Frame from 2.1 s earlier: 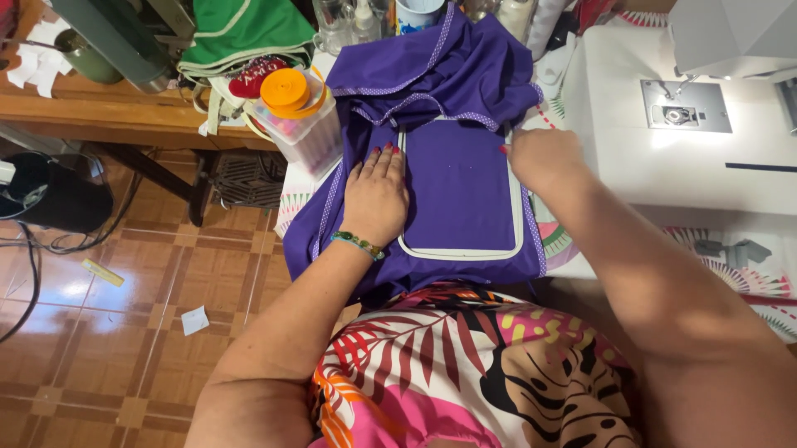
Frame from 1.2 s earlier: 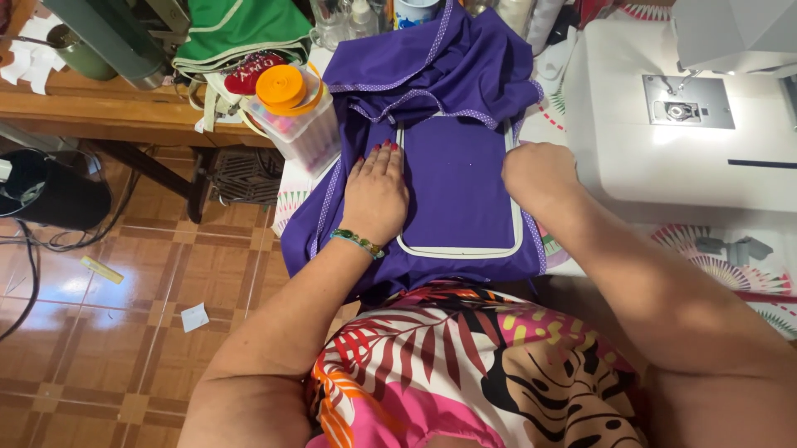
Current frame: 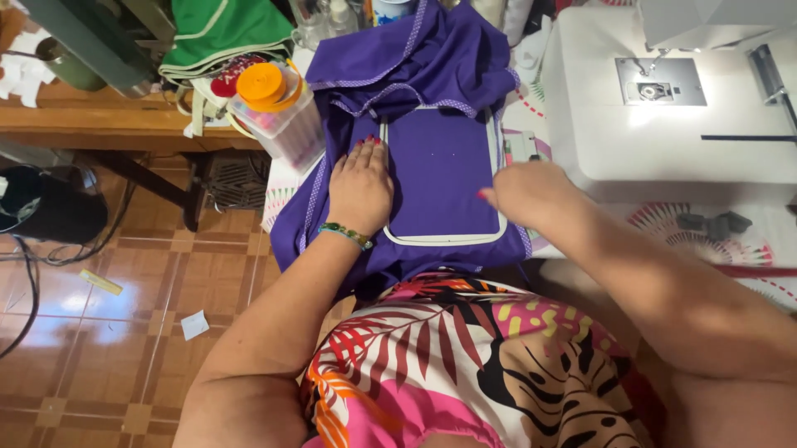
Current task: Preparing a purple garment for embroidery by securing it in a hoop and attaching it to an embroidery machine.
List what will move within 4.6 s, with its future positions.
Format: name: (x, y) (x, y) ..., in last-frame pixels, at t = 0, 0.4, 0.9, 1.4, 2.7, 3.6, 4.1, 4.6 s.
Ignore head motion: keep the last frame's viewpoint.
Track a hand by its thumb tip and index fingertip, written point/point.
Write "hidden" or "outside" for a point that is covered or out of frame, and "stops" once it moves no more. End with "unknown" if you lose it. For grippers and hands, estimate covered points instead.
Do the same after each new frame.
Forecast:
gray hoop clip: (691, 223) (691, 223) (691, 223) (691, 223) (458, 190) (374, 143) stops
gray hoop clip: (736, 223) (736, 223) (736, 223) (765, 225) hidden hidden hidden hidden
gray hoop clip: (717, 229) (717, 229) (717, 229) (732, 229) (438, 193) (428, 203) stops
left hand: (385, 170)/(380, 141) (385, 169)/(380, 141) (385, 170)/(381, 143) (383, 171)/(382, 141) (387, 167)/(379, 148) (388, 175)/(361, 156) (388, 175)/(362, 157) (389, 173)/(371, 152)
right hand: (493, 188)/(509, 194) (494, 230)/(516, 247) (559, 250)/(557, 248) (739, 232)/(756, 215) (445, 195)/(426, 183) (377, 139)/(365, 142) (376, 143)/(369, 146) (385, 138)/(369, 147)

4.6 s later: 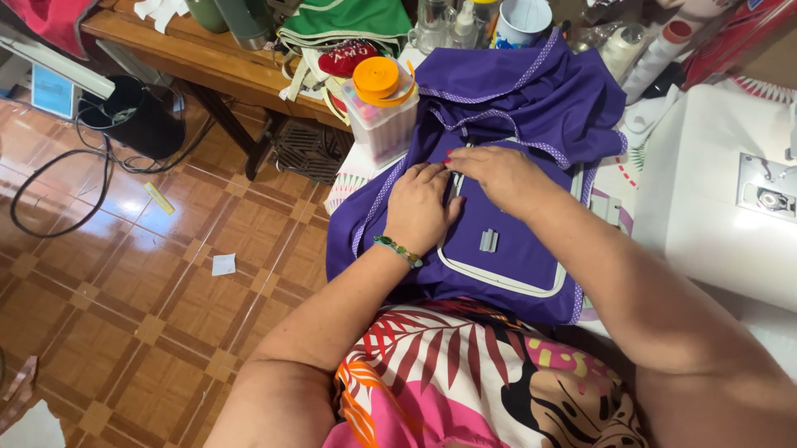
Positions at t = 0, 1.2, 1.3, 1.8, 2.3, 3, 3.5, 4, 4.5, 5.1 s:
gray hoop clip: hidden (538, 201) (573, 198) (594, 213) (617, 229) (595, 205) (585, 208) (579, 213) (586, 211) (586, 211)
left hand: (461, 200)/(450, 175) (460, 200)/(455, 163) (459, 201)/(456, 163) (548, 206)/(579, 211) (554, 192)/(591, 209) (567, 195)/(601, 198) (578, 189)/(603, 200) (576, 189)/(603, 209) (555, 195)/(588, 180) (553, 168)/(578, 172)
right hand: (469, 166)/(450, 169) (543, 210)/(545, 186) (573, 205)/(577, 185) (614, 212)/(618, 201) (634, 230)/(619, 208) (602, 210)/(610, 208) (582, 218)/(598, 205) (573, 230)/(588, 207) (592, 247)/(607, 216) (482, 258)/(485, 232)

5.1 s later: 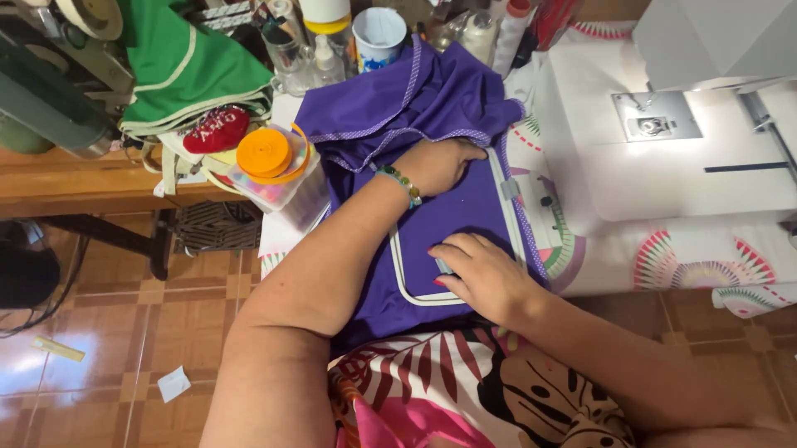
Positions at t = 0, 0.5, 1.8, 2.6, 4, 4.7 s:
gray hoop clip: (445, 264) (473, 243) (512, 158) (503, 159) stops
left hand: (464, 163)/(486, 158) (470, 174)/(482, 151) (463, 166)/(486, 153) (461, 174)/(484, 162) (461, 166)/(500, 148) (399, 334)/(416, 297)
right hand: (440, 279)/(431, 253) (467, 260)/(461, 249) (515, 161)/(515, 158) (506, 160)/(506, 158) (499, 182)/(502, 163) (573, 275)/(556, 265)

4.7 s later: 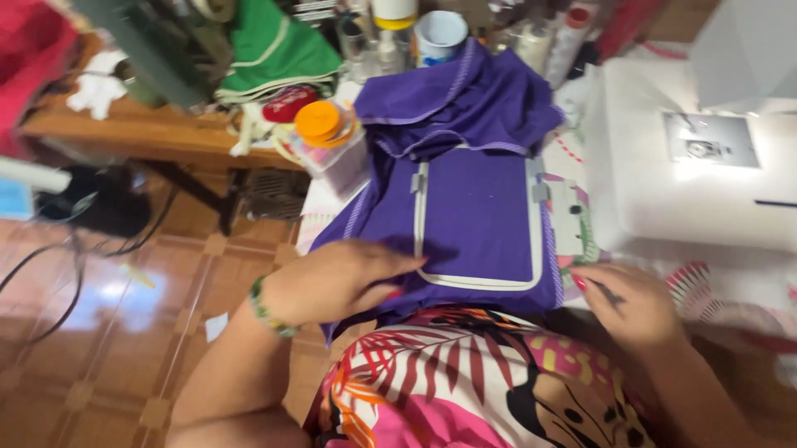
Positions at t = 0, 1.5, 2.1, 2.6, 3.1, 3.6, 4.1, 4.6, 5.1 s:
clear plastic container: (333, 152) (343, 65) (344, 58) (353, 55) (354, 65) stops
orange ribbon roll: (319, 121) (341, 19) (368, 11) (368, 11) (381, 4) (384, 11) (387, 18) (344, 23) (343, 26)
left hand: (400, 283)/(422, 257) (360, 94)/(321, 78) (370, 97)/(321, 62) (358, 37)/outside (391, 31)/outside (383, 23)/(372, 3) (379, 17)/outside (344, 37)/(333, 42) (327, 66)/(328, 19)
right hand: (590, 280)/(574, 267) (596, 264)/(584, 253) (590, 266)/(575, 253) stops

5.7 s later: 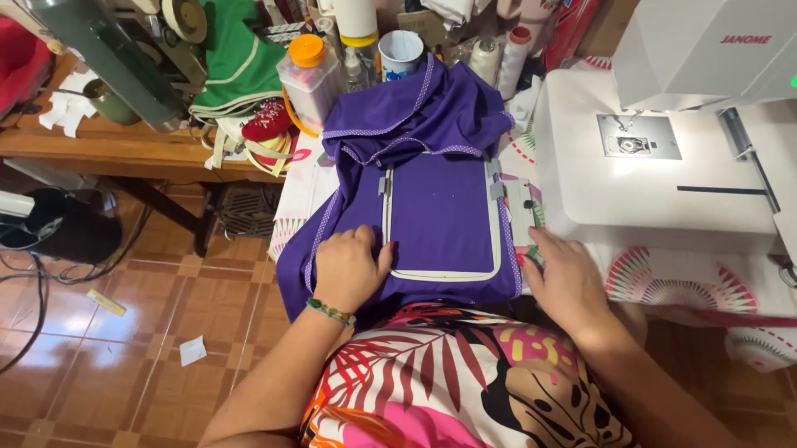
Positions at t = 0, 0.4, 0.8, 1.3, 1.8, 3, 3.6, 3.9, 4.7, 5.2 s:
purple garment with dotted trim: (413, 184) (415, 182) (423, 188) (454, 190) (486, 187) (498, 194) (520, 182) (532, 174) (532, 155) (549, 173)
white embroidery hoop: (441, 213) (443, 215) (450, 218) (495, 204) (540, 195) (559, 204) (565, 197) (570, 191) (579, 164) (605, 139)
left hand: (390, 248)/(366, 248) (389, 255)/(369, 251) (391, 262)/(371, 262) (433, 260)/(412, 264) (437, 200)/(421, 192) (402, 199)/(394, 186) (500, 208)/(478, 173) (507, 197)/(488, 154) (522, 161)/(506, 125) (546, 144)/(528, 111)
right hand: (524, 259)/(528, 230) (547, 255)/(557, 222) (548, 240)/(543, 227) (609, 223)/(613, 216) (674, 220)/(672, 214) (700, 233)/(695, 201) (735, 219)/(706, 197) (783, 133)/(685, 132) (662, 109)/(635, 93) (703, 127)/(703, 99)

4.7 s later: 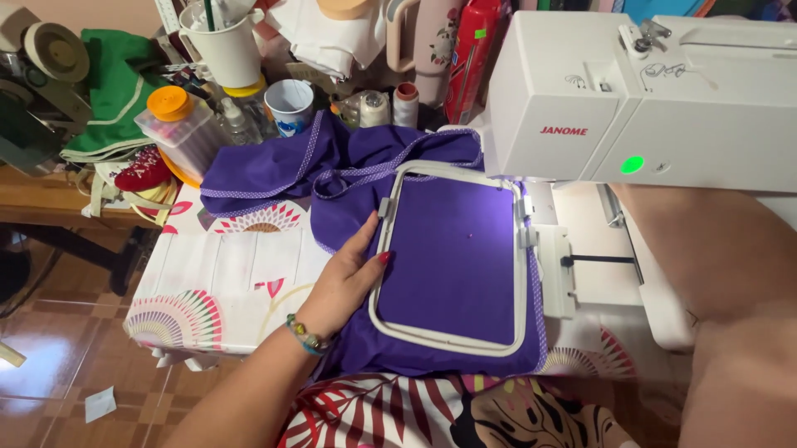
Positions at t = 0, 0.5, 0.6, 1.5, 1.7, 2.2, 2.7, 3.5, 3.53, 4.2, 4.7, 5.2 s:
purple garment with dotted trim: (405, 243) (435, 251) (439, 251) (452, 252) (454, 251) (455, 250) (459, 255) (457, 257) (462, 259) (470, 268) (479, 277) (467, 259)
white embroidery hoop: (451, 256) (485, 221) (491, 222) (508, 202) (510, 203) (509, 199) (520, 211) stops
left hand: (386, 255)/(375, 210) (421, 230)/(407, 189) (427, 224)/(413, 186) (443, 201)/(430, 176) (446, 202)/(430, 183) (435, 202)/(430, 182) (439, 174)/(434, 160) (491, 117)/(478, 109) (497, 113)/(484, 105) unknown
right hand: (548, 186)/(529, 163) (590, 204)/(593, 173) (599, 218)/(600, 183) (611, 249)/(618, 206) (610, 225)/(610, 196) (606, 217)/(587, 198) outside (591, 416)/(580, 413) (591, 416)/(580, 416) (592, 408)/(581, 409) (583, 426)/(577, 416) (572, 408)/(570, 397)

